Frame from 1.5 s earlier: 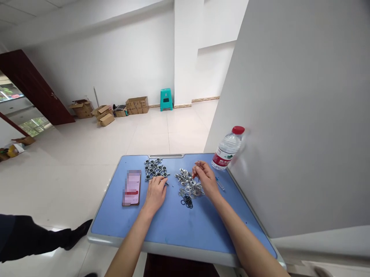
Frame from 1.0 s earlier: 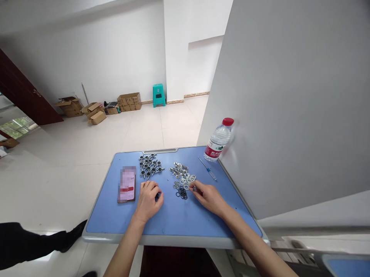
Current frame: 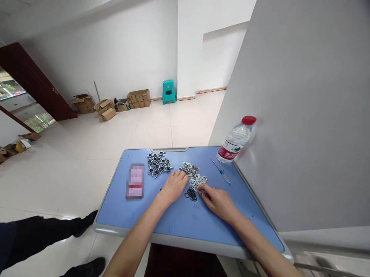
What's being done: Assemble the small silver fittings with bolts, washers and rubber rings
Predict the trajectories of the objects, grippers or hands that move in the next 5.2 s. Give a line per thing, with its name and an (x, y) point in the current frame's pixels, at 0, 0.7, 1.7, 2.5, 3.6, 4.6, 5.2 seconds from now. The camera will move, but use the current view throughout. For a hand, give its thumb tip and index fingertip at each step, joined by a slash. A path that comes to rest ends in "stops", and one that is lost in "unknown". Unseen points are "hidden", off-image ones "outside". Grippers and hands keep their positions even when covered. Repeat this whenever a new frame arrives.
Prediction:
silver fitting with black centre: hidden (161, 190) (171, 198) stops
left hand: (185, 181)/(187, 184) (164, 194)/(166, 187) (163, 198)/(173, 188) (168, 196)/(173, 186) (169, 194)/(173, 188) (167, 190)/(174, 190) (167, 188)/(173, 190)
right hand: (202, 192)/(198, 192) (190, 181)/(188, 182) (204, 173)/(201, 175) (201, 169)/(200, 173) (197, 170)/(196, 173) (207, 170)/(204, 172) (202, 169)/(201, 173)

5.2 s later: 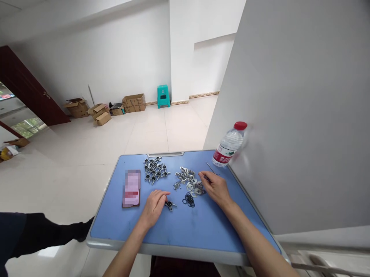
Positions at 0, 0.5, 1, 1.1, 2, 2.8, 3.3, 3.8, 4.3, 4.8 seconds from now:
silver fitting with black centre: (169, 205) (169, 205) (172, 199) (174, 199) stops
small silver bolt: hidden hidden hidden hidden (194, 182) (191, 184) (179, 199) (177, 199) hidden hidden
left hand: (165, 195)/(172, 196) (170, 211)/(174, 198) (173, 204)/(176, 197) (174, 204)/(178, 196) (177, 208)/(182, 193) (177, 204)/(181, 192) (174, 200)/(177, 199) stops
right hand: (200, 174)/(198, 178) (202, 173)/(201, 178) (200, 180)/(197, 181) (197, 181)/(194, 181) (197, 183)/(196, 183) (192, 185)/(192, 189) (188, 201)/(183, 203) (180, 201)/(181, 202) (197, 195)/(195, 197) (188, 201)/(183, 198)

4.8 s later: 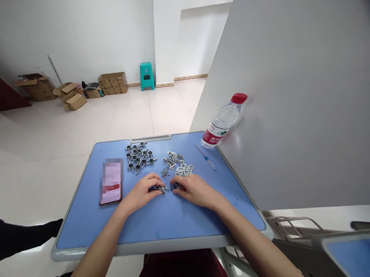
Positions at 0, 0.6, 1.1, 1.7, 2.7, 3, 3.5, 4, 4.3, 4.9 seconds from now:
black rubber ring: (172, 187) (170, 182) (164, 186) (162, 189) (163, 188) (163, 188) hidden hidden hidden hidden
left hand: (162, 191)/(166, 190) (162, 194)/(167, 186) (161, 187)/(161, 190) (157, 184)/(161, 188) (157, 190)/(162, 190) stops
right hand: (176, 190)/(171, 186) (173, 182)/(172, 188) (165, 185)/(166, 192) (167, 189)/(168, 193) (168, 186)/(165, 189) (173, 179)/(168, 179) (184, 174)/(181, 174) (187, 173)/(185, 175) (190, 175)/(188, 177) (187, 182)/(183, 179)

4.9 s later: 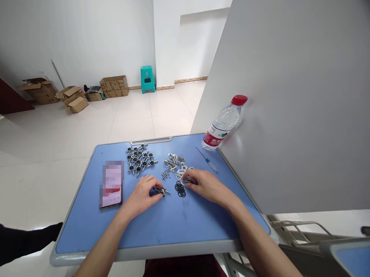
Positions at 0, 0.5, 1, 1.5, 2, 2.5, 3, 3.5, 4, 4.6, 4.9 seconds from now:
flat silver oval washer: hidden hidden (183, 178) (178, 176) (169, 197) (170, 192) (174, 189) (168, 194) (165, 192) (165, 189) (164, 189)
left hand: (160, 193)/(162, 192) (160, 193)/(162, 191) (160, 193)/(162, 192) (153, 190)/(160, 188) (153, 191)/(161, 188) (155, 186)/(160, 187) (161, 195)/(164, 191) stops
right hand: (188, 184)/(184, 182) (186, 184)/(183, 182) (186, 180)/(187, 182) (179, 172)/(181, 175) (173, 197)/(174, 200) (172, 190)/(174, 195) (176, 187)/(176, 189) (168, 197)/(169, 197) (167, 198)/(168, 198) (168, 188)/(167, 190) (167, 187)/(164, 190)

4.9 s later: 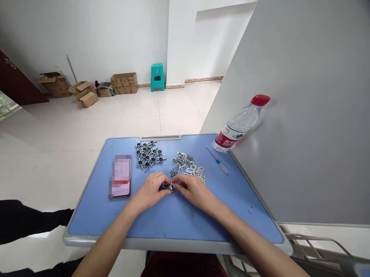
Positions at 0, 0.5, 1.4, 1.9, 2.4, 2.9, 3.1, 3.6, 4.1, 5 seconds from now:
flat silver oval washer: (172, 185) (171, 184) (171, 188) (171, 188) (171, 189) (178, 189) (178, 190) (175, 185) (171, 183) (171, 188)
left hand: (170, 190)/(169, 189) (169, 191)/(170, 184) (168, 191)/(167, 188) (168, 190)/(170, 188) (168, 191)/(168, 188) (176, 191)/(180, 194) (173, 192)/(178, 194) (170, 184)/(173, 185) (170, 193)/(166, 186) (171, 192)/(170, 189)
right hand: (175, 184)/(172, 186) (176, 185)/(170, 182) (178, 190)/(174, 189) (183, 192)/(171, 189) (180, 187)/(176, 187) (177, 182)/(175, 176) (179, 182)/(176, 181) (181, 184)/(177, 187) (177, 179)/(172, 182) (185, 188)/(176, 190)

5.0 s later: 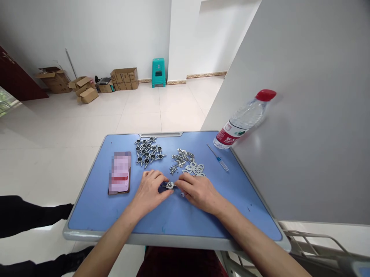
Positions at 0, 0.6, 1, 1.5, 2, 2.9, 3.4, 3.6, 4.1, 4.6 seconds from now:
right hand: (184, 185)/(175, 186) (180, 185)/(180, 189) (179, 187)/(178, 187) (179, 187)/(179, 189) (179, 187)/(176, 186) (179, 189)/(179, 193) (181, 190)/(180, 193) (184, 187)/(183, 190) (187, 177)/(183, 178) (175, 184)/(169, 182)

